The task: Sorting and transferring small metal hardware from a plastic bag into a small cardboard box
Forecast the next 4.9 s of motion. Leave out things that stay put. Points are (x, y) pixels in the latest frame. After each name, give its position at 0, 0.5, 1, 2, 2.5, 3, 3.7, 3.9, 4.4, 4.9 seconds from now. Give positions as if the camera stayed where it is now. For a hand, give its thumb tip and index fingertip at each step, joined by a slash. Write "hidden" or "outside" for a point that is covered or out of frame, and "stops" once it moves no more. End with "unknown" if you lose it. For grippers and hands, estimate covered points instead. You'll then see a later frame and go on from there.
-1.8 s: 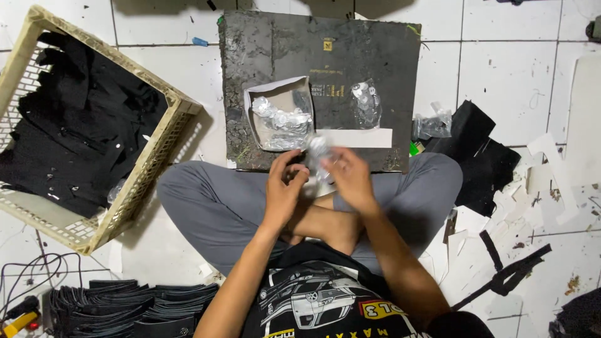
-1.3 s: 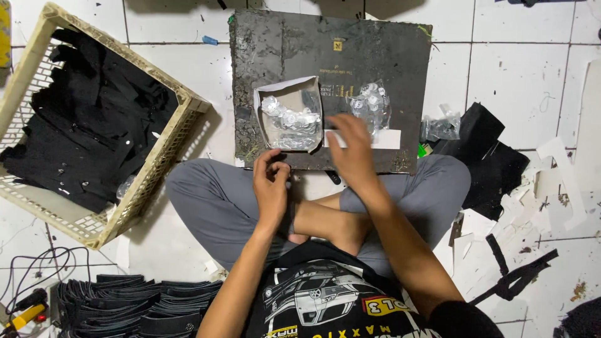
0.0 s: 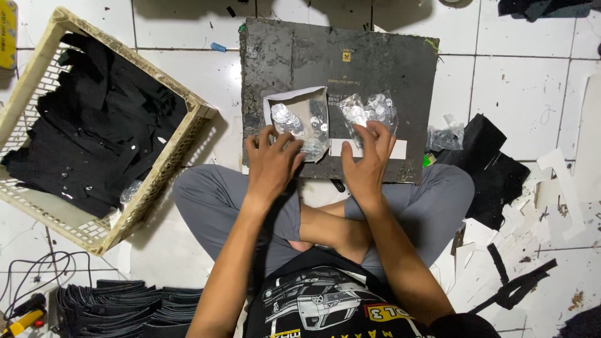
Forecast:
clear bag of dark metal hardware: (308, 150) (287, 140) (252, 140) (263, 159) (267, 179) (265, 190) (336, 182) (386, 141) (352, 133) (352, 133)
clear bag of metal washers: (318, 117) (318, 117) (307, 111) (324, 180) (338, 203) (354, 141) (360, 132) (360, 132) hidden hidden
clear bag of shiny metal snaps: (286, 117) (286, 117) (286, 117) (286, 117) (286, 117) (286, 117) (286, 117) (286, 117) (286, 117) (295, 129)
left hand: (303, 152)/(302, 143) (275, 140)/(278, 139) (241, 145)/(248, 146) (249, 164)/(256, 162) (252, 187)/(261, 184) (256, 197)/(263, 195) (330, 193)/(330, 190) (312, 189)/(315, 186) (293, 162)/(298, 155) (300, 127)/(299, 126)
right hand: (343, 142)/(352, 126) (333, 139)/(335, 127) (309, 127)/(313, 98) (335, 168)/(318, 159) (345, 187)/(328, 188) (347, 164)/(358, 141) (343, 186)/(343, 176) (389, 155)/(397, 148) (387, 157)/(387, 150) (331, 192)/(334, 174)

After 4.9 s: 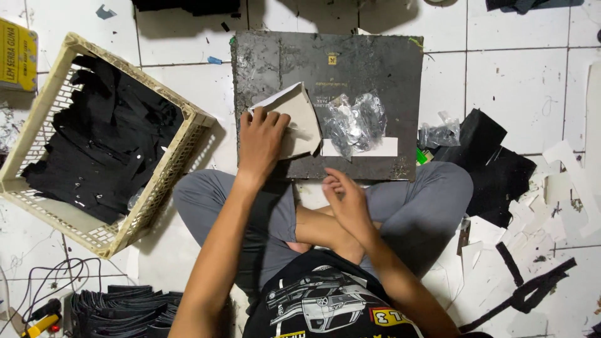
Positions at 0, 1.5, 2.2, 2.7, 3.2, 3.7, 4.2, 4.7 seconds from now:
small white cardboard box: (287, 122) (279, 85) stops
clear bag of shiny metal snaps: (289, 129) (307, 190) (328, 213) (327, 216) (319, 214) (320, 206) (323, 200) (325, 211)
left hand: (287, 124)/(286, 122) (305, 183)/(301, 181) (322, 209)/(322, 207) (319, 208)/(322, 209) (321, 208)/(319, 205) (316, 200)/(323, 196) (316, 199)/(327, 192) (320, 206)/(321, 202)
right hand: (324, 188)/(326, 170) (311, 197)/(311, 182) (326, 231)/(323, 206) (331, 227)/(334, 214) (328, 223)/(326, 208) (338, 206)/(332, 200) (324, 221)/(327, 197) (330, 215)/(326, 212)

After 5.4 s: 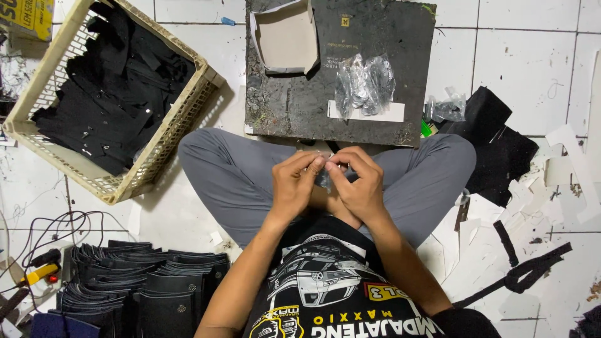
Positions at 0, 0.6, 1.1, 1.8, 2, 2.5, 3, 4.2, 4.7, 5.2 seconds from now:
clear bag of shiny metal snaps: (325, 171) (326, 179) (324, 182) (321, 192) (319, 196) (321, 202) (341, 182) (328, 162) (326, 159) (324, 156)
left hand: (323, 159)/(327, 159) (327, 155)/(325, 155) (314, 150)/(320, 161) (311, 163)/(313, 170) (305, 167)/(308, 174) (306, 168)/(312, 177) (340, 186)/(336, 171) (315, 167)/(317, 154) (317, 154)/(319, 150) (319, 151)/(312, 146)
right hand: (326, 163)/(329, 163) (338, 163)/(343, 160) (337, 168)/(340, 165) (337, 179)/(340, 171) (328, 196)/(334, 189) (337, 201)/(341, 202) (354, 188)/(363, 182) (343, 161)/(340, 154) (349, 157)/(343, 155) (329, 167)/(334, 150)

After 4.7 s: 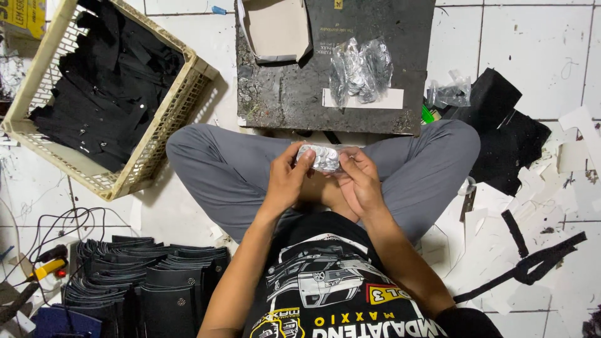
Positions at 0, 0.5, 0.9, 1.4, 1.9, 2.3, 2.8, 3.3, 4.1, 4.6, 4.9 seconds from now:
clear bag of shiny metal snaps: (322, 158) (319, 155) (320, 156) (321, 156) (322, 155) (332, 151) (335, 183) (331, 183) (324, 183) (332, 177) (328, 176)
left hand: (312, 153)/(315, 149) (313, 151)/(307, 145) (311, 153)/(308, 149) (312, 153)/(311, 151) (323, 163)/(316, 155) (332, 163)/(328, 153) (334, 165)/(332, 157) (326, 165)/(329, 160) (323, 171)/(325, 173) (330, 170)/(331, 169) (325, 170)/(325, 171)
right hand: (345, 155)/(340, 153) (325, 167)/(330, 148) (339, 151)/(335, 150) (342, 149)/(333, 150) (336, 163)/(340, 142) (338, 158)/(339, 144) (333, 168)/(331, 164) (330, 172)/(333, 166) (327, 174)/(328, 175) (333, 171)/(331, 171) (326, 171)/(327, 176)

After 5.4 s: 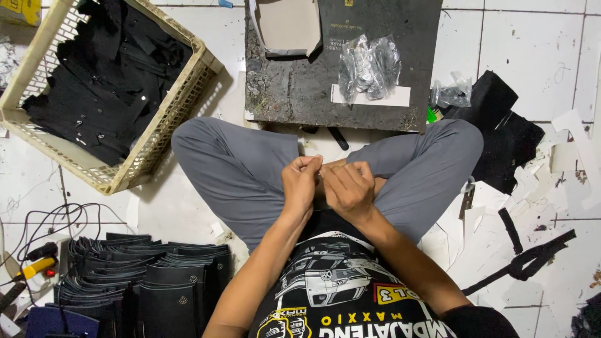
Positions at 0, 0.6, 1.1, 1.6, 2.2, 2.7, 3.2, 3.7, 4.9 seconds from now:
clear bag of shiny metal snaps: (319, 174) (326, 162) (325, 146) (327, 152) (327, 148) (313, 143) (311, 136) (306, 134) (315, 136)
handful of small metal snaps: hidden hidden hidden hidden hidden (337, 142) (327, 140) (323, 139) (327, 143)
left hand: (319, 159)/(320, 162) (292, 136)/(293, 136) (325, 155)/(322, 140) (332, 162)/(329, 142) (327, 152)/(325, 145) (315, 148)/(310, 140) (309, 142)/(304, 139) (306, 137)/(300, 138) (317, 137)/(312, 136)
right hand: (325, 167)/(321, 170) (341, 152)/(338, 155) (342, 136)/(339, 132) (349, 133)/(332, 131) (347, 134)/(330, 132) (348, 127)/(329, 122) (333, 124)/(315, 122) (327, 124)/(311, 121) (331, 127)/(315, 124)

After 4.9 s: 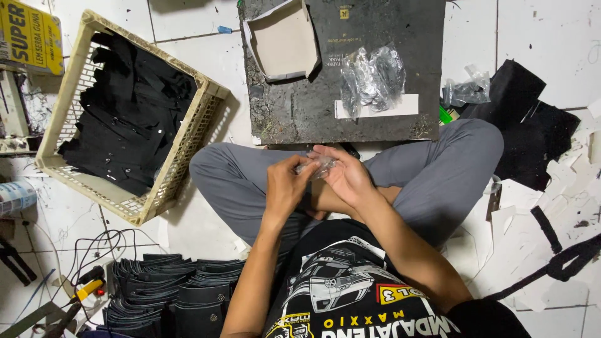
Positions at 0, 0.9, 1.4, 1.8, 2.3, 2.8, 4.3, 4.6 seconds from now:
clear bag of shiny metal snaps: (316, 166) (309, 155) (316, 121) (314, 126) (308, 121) stops
handful of small metal snaps: (331, 164) (345, 154) (352, 156) (356, 155) (308, 172) (317, 186) (310, 189) (310, 189)
left hand: (318, 166)/(313, 164) (321, 158)/(317, 148) (313, 121)/(311, 118) (293, 125)/(300, 119) (273, 154)/(311, 130) (282, 161)/(331, 146) (264, 171)/(322, 147) (264, 172)/(322, 146)
right hand: (332, 148)/(317, 146) (357, 139)/(340, 132) (368, 139)/(349, 135) (375, 136)/(351, 132) (333, 172)/(322, 151) (326, 177)/(324, 172) (315, 189)/(318, 179) (319, 190)/(322, 185)

